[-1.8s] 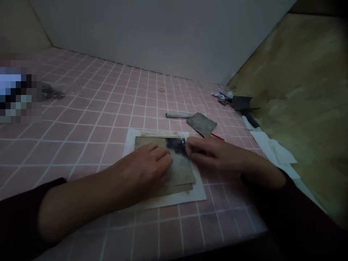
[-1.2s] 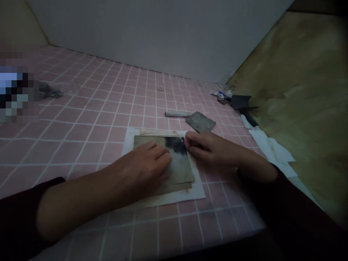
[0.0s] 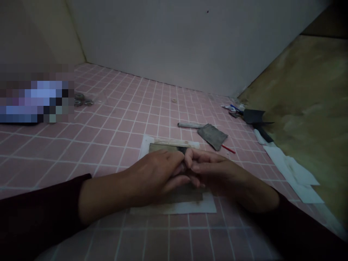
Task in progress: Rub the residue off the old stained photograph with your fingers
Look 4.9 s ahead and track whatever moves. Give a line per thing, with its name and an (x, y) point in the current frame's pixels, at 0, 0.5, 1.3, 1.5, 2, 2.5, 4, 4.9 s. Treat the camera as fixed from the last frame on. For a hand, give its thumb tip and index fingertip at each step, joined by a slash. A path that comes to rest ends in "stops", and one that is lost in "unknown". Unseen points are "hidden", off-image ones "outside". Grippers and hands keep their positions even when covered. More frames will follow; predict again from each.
small pale ring: (188, 167) (185, 168) (182, 168) (182, 165) (180, 166) (183, 160) (196, 152) (190, 157)
left hand: (189, 178)/(178, 176) (183, 173)/(177, 174) (183, 174)/(177, 177) (181, 173)/(175, 173) (180, 172)/(176, 169) (179, 173)/(178, 170) (178, 172)/(175, 177) (177, 176)/(174, 180)
right hand: (191, 167)/(191, 167) (194, 171)/(189, 170) (195, 178)/(187, 173) (195, 183)/(188, 179) (184, 169)/(189, 166) (183, 166)/(188, 169) (196, 152)/(198, 151) (195, 159)/(195, 161)

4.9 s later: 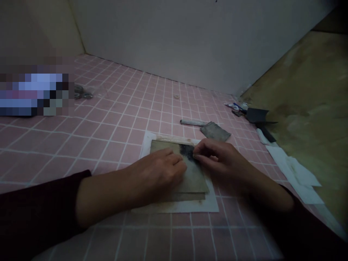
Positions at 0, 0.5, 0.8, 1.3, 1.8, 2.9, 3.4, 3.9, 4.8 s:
right hand: (198, 157)/(198, 159) (200, 161)/(204, 167) (197, 162)/(202, 169) (199, 160)/(200, 166) (199, 163)/(202, 168) (198, 163)/(200, 169) (199, 163)/(202, 169) (201, 162)/(204, 167) (196, 162)/(198, 168)

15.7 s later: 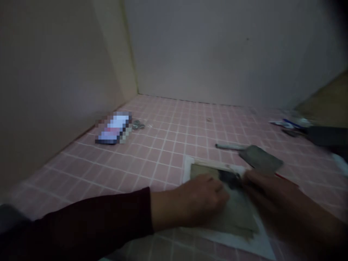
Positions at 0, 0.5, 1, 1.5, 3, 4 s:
small pale ring: hidden (252, 177) (255, 180) (238, 183) hidden hidden
left hand: (221, 203)/(218, 205) (221, 200)/(221, 203) (224, 200)/(222, 203) (225, 202)/(222, 203) (225, 201)/(223, 202) (228, 201)/(224, 202)

